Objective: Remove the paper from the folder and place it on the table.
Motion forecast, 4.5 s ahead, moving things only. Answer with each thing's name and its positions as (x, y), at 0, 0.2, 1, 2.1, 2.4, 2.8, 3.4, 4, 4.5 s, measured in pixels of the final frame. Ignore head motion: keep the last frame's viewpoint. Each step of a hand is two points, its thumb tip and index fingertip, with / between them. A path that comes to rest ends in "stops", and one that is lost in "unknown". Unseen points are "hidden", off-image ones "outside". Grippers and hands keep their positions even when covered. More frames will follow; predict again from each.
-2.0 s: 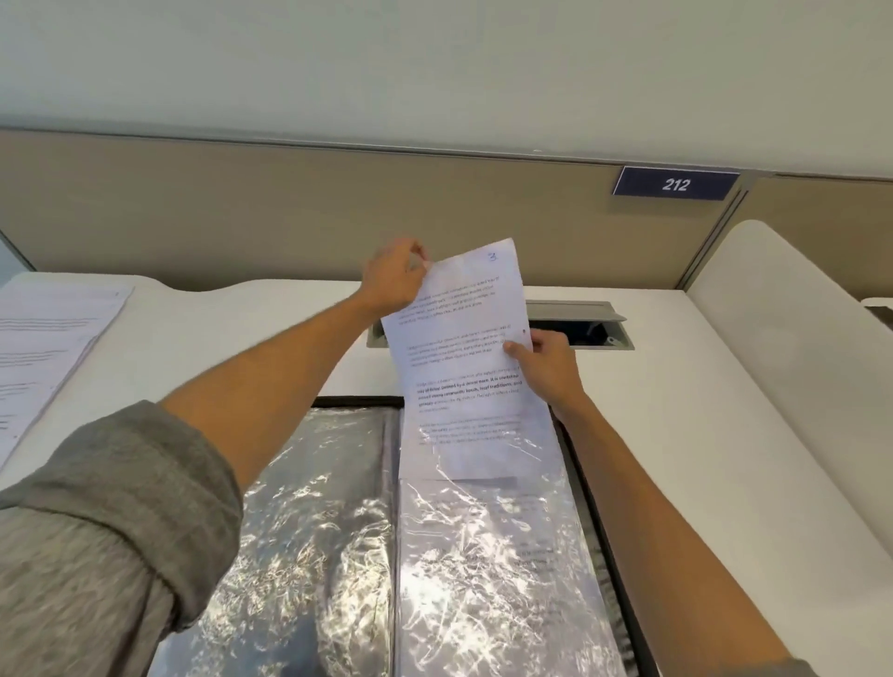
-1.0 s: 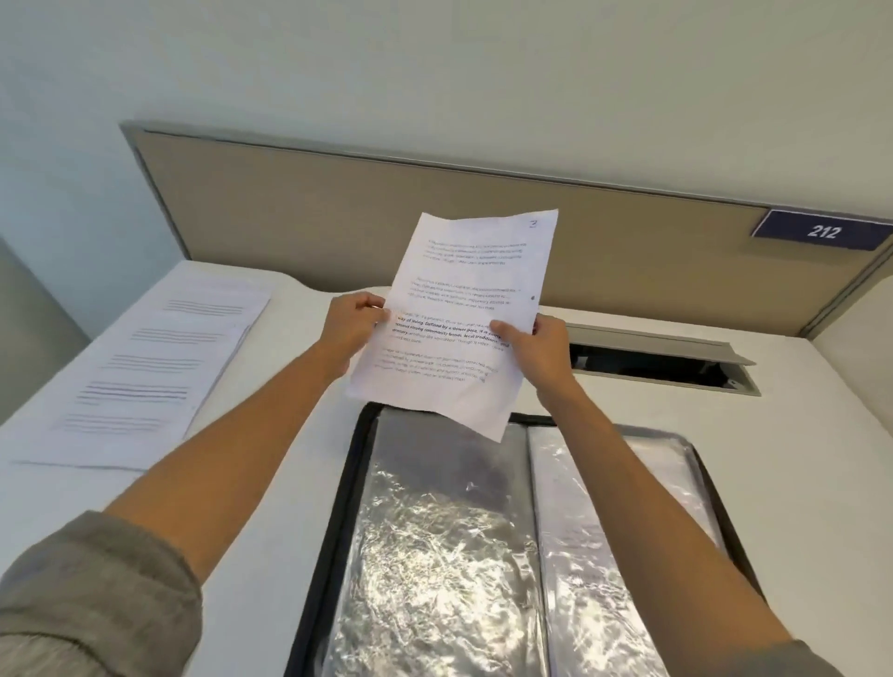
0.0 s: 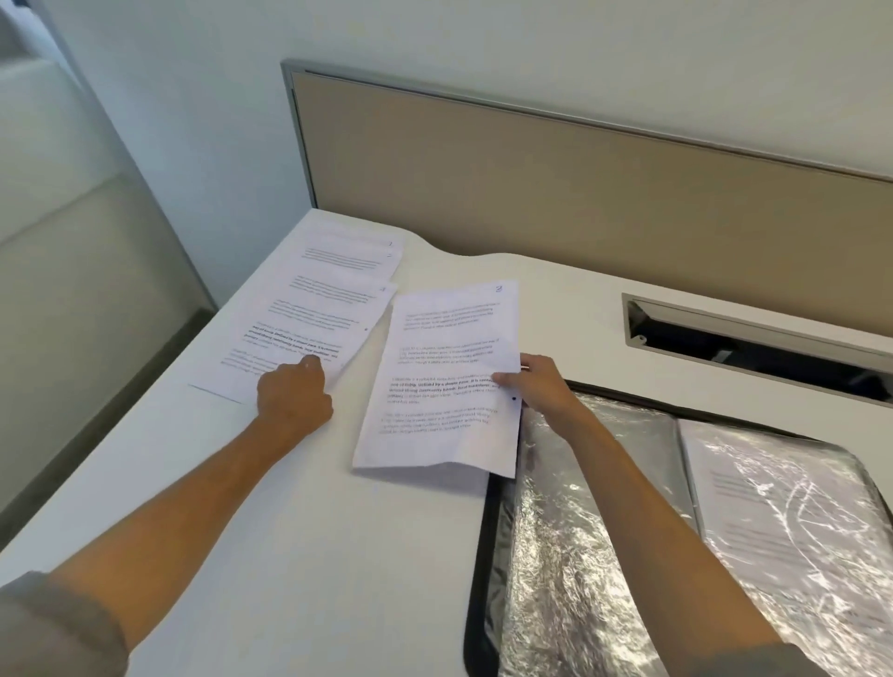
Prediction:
printed paper sheet marked 3: (444, 380) (430, 343) (344, 334) hidden hidden hidden hidden hidden hidden
printed paper sheet marked 4: (296, 332) (279, 321) (270, 334) (301, 325) stops
clear plastic sleeve: (788, 544) (788, 544) (788, 544) (788, 544) (788, 544) (788, 544) (788, 544) (624, 541) (592, 547)
left hand: (314, 388)/(303, 370) (274, 357)/(275, 348) (271, 377)/(277, 357) (330, 394)/(308, 384) (348, 393)/(325, 372) (459, 424)/(444, 410) (711, 527)/(679, 489) (673, 465)/(642, 410) (671, 477)/(669, 428)
right hand: (495, 376)/(491, 362) (482, 351)/(479, 339) (361, 315)/(368, 324) (404, 326)/(404, 333) (463, 331)/(461, 335) (555, 400)/(551, 400) (802, 565)/outside outside/(874, 530) (823, 595)/outside

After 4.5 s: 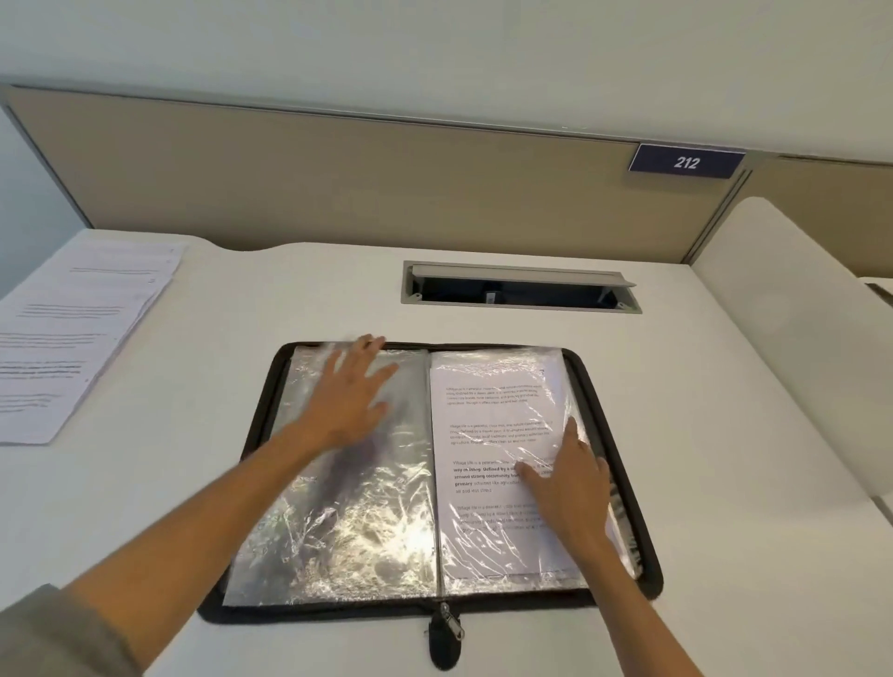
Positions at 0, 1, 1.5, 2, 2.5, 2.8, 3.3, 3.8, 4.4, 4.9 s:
printed paper sheet marked 7: (508, 465) (517, 470) (523, 467) (522, 468) (520, 471) (518, 462) (498, 360) (482, 249) (365, 260) (179, 381)
left hand: (394, 397)/(396, 358) (469, 482)/(462, 444) (488, 385)/(478, 363) (507, 329)/(505, 348) (495, 353)/(506, 355) (502, 349)/(506, 348) (489, 260)/(492, 265) (430, 233)/(432, 224) (309, 253)/(313, 236) (88, 376)/(94, 363)
right hand: (519, 458)/(576, 418) (552, 385)/(552, 381) (563, 365)/(564, 365) (543, 375)/(575, 340) (542, 383)/(574, 341) (543, 381)/(571, 340) (542, 300)/(550, 301) (531, 200)/(527, 198) (411, 250)/(423, 229) (214, 378)/(217, 359)

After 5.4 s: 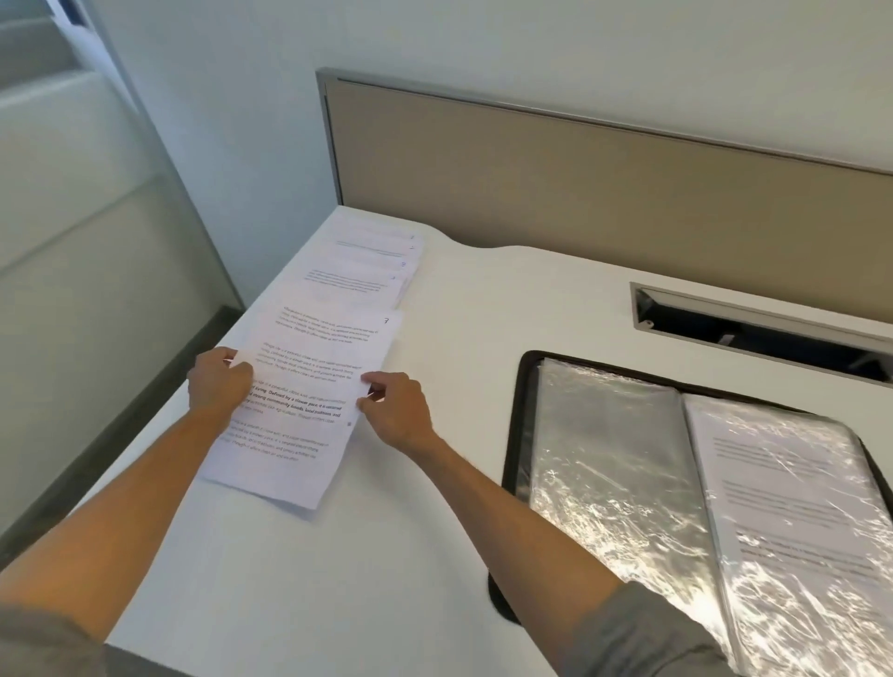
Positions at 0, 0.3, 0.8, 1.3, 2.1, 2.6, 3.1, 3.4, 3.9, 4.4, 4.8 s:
printed paper sheet marked 7: (297, 398) (272, 403) (305, 375) stops
printed paper sheet marked 5: (795, 530) (795, 530) (795, 530) (795, 530) (795, 530) (795, 530) (795, 530) (795, 530) (795, 545) (799, 546) (804, 551)
clear plastic sleeve: (795, 530) (795, 530) (795, 530) (795, 530) (795, 530) (687, 504) (590, 500) (611, 494) stops
clear plastic sleeve: hidden hidden hidden hidden hidden (849, 568) (849, 568) (849, 568) (849, 568) (838, 557) (826, 561)
left hand: (239, 373)/(243, 362) (214, 376)/(209, 363) (282, 371)/(267, 348) (458, 416)/(454, 397) (696, 521)/(652, 468) (763, 464)/(724, 407) (602, 439)/(579, 363) (773, 535)/(738, 465) (773, 573)/(741, 514) (759, 395)/(743, 385) (781, 406)/(785, 411)
right hand: (362, 405)/(363, 382) (336, 414)/(342, 394) (358, 395)/(364, 386) (495, 425)/(492, 414) (812, 564)/(892, 549) (763, 561)/(749, 525) (812, 534)/(879, 516) (819, 525)/(882, 494) (846, 444)/(854, 472) (859, 451)/(856, 437) (872, 455)/(878, 422)

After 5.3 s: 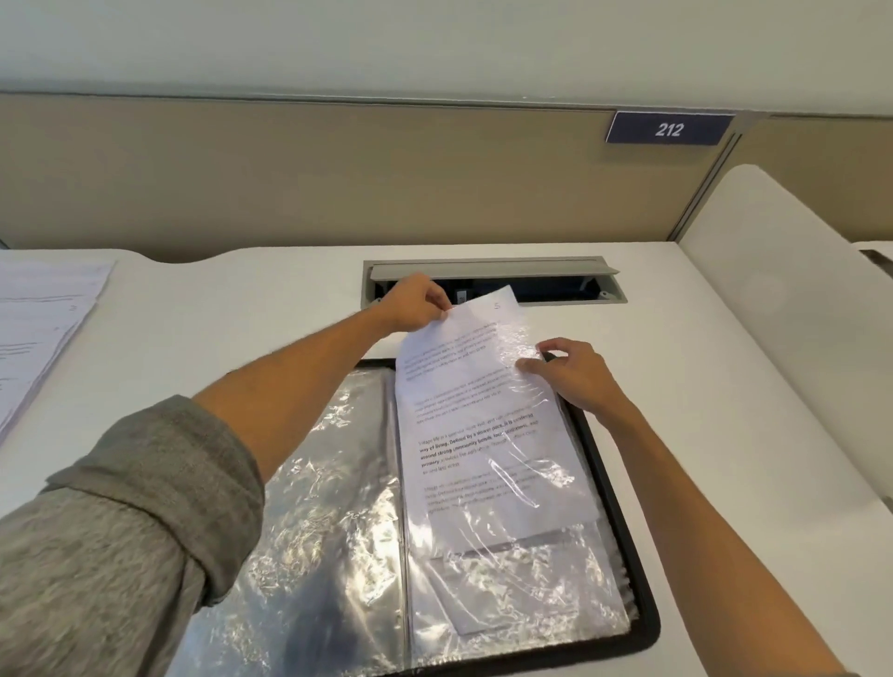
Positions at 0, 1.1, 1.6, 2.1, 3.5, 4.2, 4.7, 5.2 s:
printed paper sheet marked 5: (486, 426) (367, 223) (203, 309) (113, 377) outside outside stops
left hand: (439, 313)/(449, 311) (315, 222)/(320, 206) (110, 333)/(100, 310) outside outside outside outside outside
right hand: (518, 353)/(532, 347) (421, 239)/(415, 230) (246, 322)/(243, 315) (151, 399)/(142, 384) (3, 446)/(15, 432) outside outside outside

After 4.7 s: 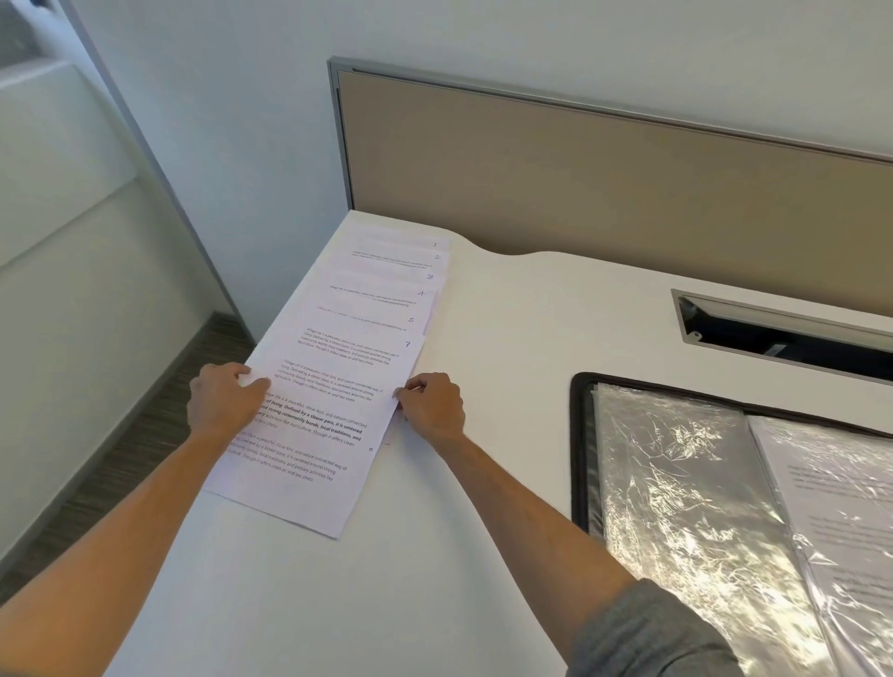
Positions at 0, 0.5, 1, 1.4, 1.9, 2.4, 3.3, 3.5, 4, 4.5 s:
printed paper sheet marked 7: (314, 419) (313, 411) (318, 404) (315, 406) (338, 378) stops
clear plastic sleeve: (837, 544) (837, 544) (837, 544) (837, 544) (837, 544) (837, 544) (837, 544) (825, 559) (731, 572) (650, 533)
left hand: (263, 379)/(248, 373) (260, 375)/(250, 370) (264, 373)/(261, 368) (272, 380)/(258, 370) (332, 375)/(322, 362) (601, 463)/(592, 444) (843, 536)/(760, 479) outside/(867, 491) outside/(833, 503) (696, 462)/(677, 391)
right hand: (399, 395)/(397, 399) (404, 385)/(403, 388) (400, 376)/(418, 363) (394, 386)/(421, 364) (457, 397)/(459, 390) (691, 482)/(690, 469) outside outside outside outside/(878, 528)

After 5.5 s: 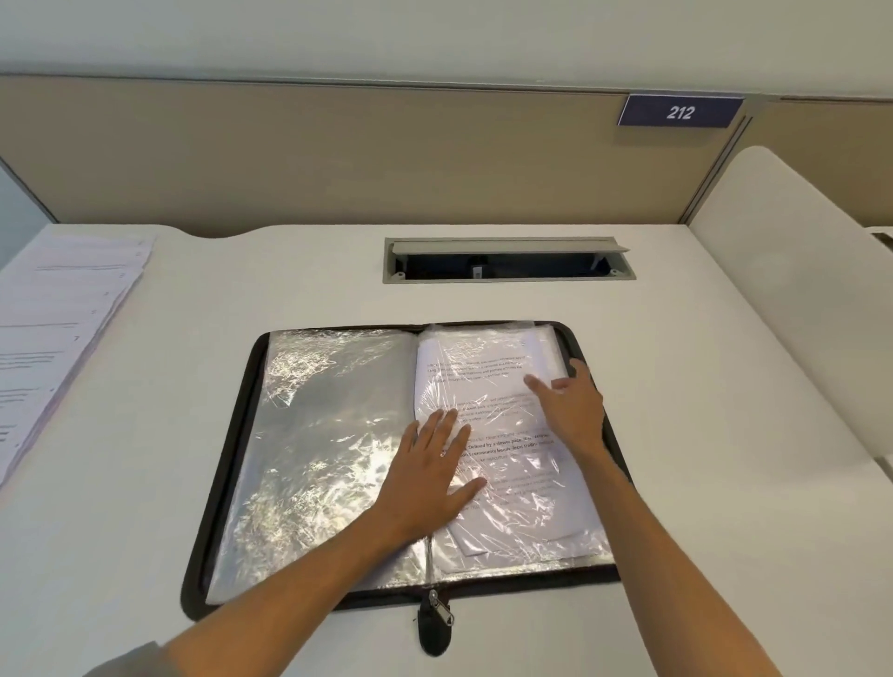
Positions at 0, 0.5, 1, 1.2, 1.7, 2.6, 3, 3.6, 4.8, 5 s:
printed paper sheet marked 7: (22, 391) (22, 391) (22, 391) (22, 391) (22, 391) (22, 391) (22, 391) (22, 391) outside outside
printed paper sheet marked 6: (505, 444) (502, 444) (510, 440) (510, 442) (493, 364) (411, 219) (255, 308) (3, 443) (101, 397) (128, 392)
left hand: (483, 477)/(466, 422) (488, 460)/(466, 422) (469, 320)/(470, 327) (474, 334)/(476, 335) (463, 271)/(464, 277) (350, 218)/(354, 218) (185, 316)/(184, 316) outside outside outside
right hand: (527, 371)/(567, 360) (514, 344)/(527, 365) (527, 363)/(533, 359) (530, 365)/(532, 348) (529, 294)/(535, 306) (451, 227)/(449, 212) (293, 304)/(301, 284) (50, 417)/(58, 392) (155, 394)/(153, 384) (182, 382)/(172, 375)

